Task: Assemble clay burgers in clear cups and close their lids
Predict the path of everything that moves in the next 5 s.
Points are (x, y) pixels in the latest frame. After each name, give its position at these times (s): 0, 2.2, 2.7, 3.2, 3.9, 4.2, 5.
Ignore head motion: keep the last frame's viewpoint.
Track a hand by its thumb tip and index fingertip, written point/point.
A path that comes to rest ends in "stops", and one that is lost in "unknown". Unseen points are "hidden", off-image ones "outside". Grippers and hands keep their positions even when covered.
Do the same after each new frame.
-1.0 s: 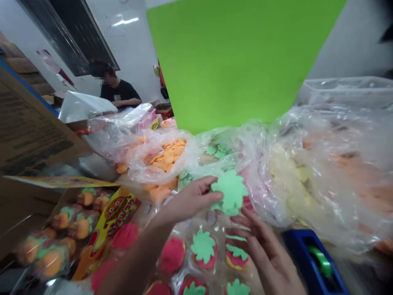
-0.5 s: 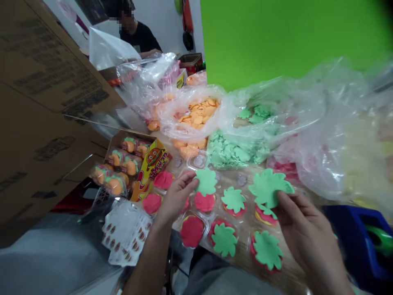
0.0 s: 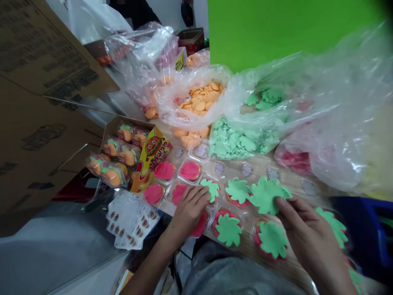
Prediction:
green clay lettuce leaf: (269, 195) hidden hidden (199, 223) stops
bunch of green clay lettuce leaves: hidden hidden hidden (308, 141) (235, 203) (226, 195) (235, 204)
left hand: (205, 203)/(211, 198) (288, 87)/(284, 88) (295, 72)/(290, 72) (310, 136)/(301, 124) (221, 202)/(226, 204) (204, 189)/(204, 188) (228, 177)/(227, 169)

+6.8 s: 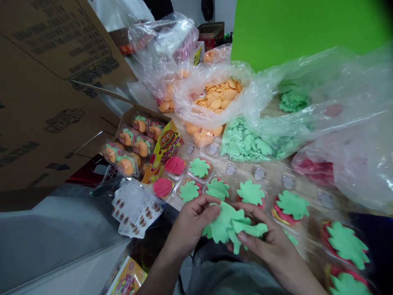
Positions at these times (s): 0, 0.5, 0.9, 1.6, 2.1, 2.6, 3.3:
bunch of green clay lettuce leaves: (244, 229) (263, 220) (263, 224) (263, 225) (262, 226) (235, 216) hidden
green clay lettuce leaf: (221, 221) (176, 161) (176, 161) (179, 162) (176, 164) stops
left hand: (222, 210)/(223, 209) (179, 167)/(179, 165) (178, 172)/(181, 167) (179, 173)/(183, 166) (180, 178)/(183, 166) (206, 203)/(211, 189) (162, 181)/(159, 177)
right hand: (237, 229)/(233, 208) (258, 216)/(249, 206) (257, 221)/(251, 212) (260, 219)/(252, 212) (259, 220)/(252, 212) (241, 223)/(235, 212) (243, 221)/(235, 212)

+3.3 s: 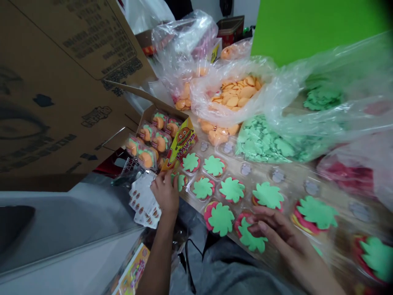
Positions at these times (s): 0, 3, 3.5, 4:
left hand: (177, 175)/(174, 171) (238, 97)/(237, 89) (243, 94)/(241, 90) (243, 88)/(241, 86)
right hand: (260, 221)/(251, 212) (239, 91)/(233, 91) unknown

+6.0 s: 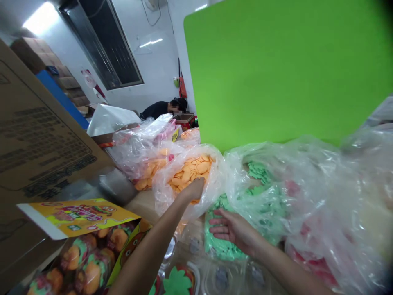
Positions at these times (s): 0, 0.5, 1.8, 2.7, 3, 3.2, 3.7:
orange clay bun: hidden hidden hidden (224, 254) (196, 259) outside outside
orange clay bun: hidden hidden hidden (255, 252) (249, 261) (262, 271) outside
right hand: (219, 208)/(215, 213) (221, 222)/(220, 229) (200, 194)/(197, 190) (268, 283)/(244, 233) (266, 272)/(249, 245) (271, 274)/(255, 251) unknown

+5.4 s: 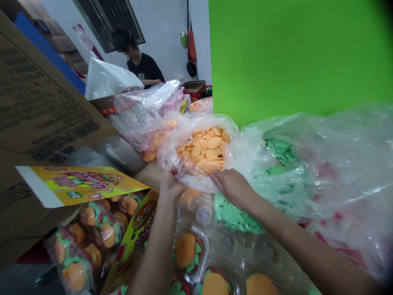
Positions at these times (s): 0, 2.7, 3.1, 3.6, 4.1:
clear plastic bag of orange clay buns: (203, 151) (212, 147) (206, 147) (207, 146) (211, 147)
left hand: (178, 162)/(182, 159) (227, 124)/(227, 120) (231, 139)/(232, 134) (232, 135)/(231, 133) (226, 134)/(226, 132)
right hand: (211, 179)/(214, 182) (248, 147)/(250, 139) stops

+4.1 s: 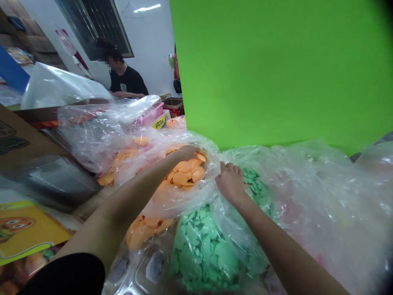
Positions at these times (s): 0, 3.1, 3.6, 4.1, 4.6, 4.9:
left hand: (199, 157)/(199, 154) (186, 149)/(187, 151) unknown
right hand: (218, 174)/(222, 165) (218, 162)/(222, 155) unknown

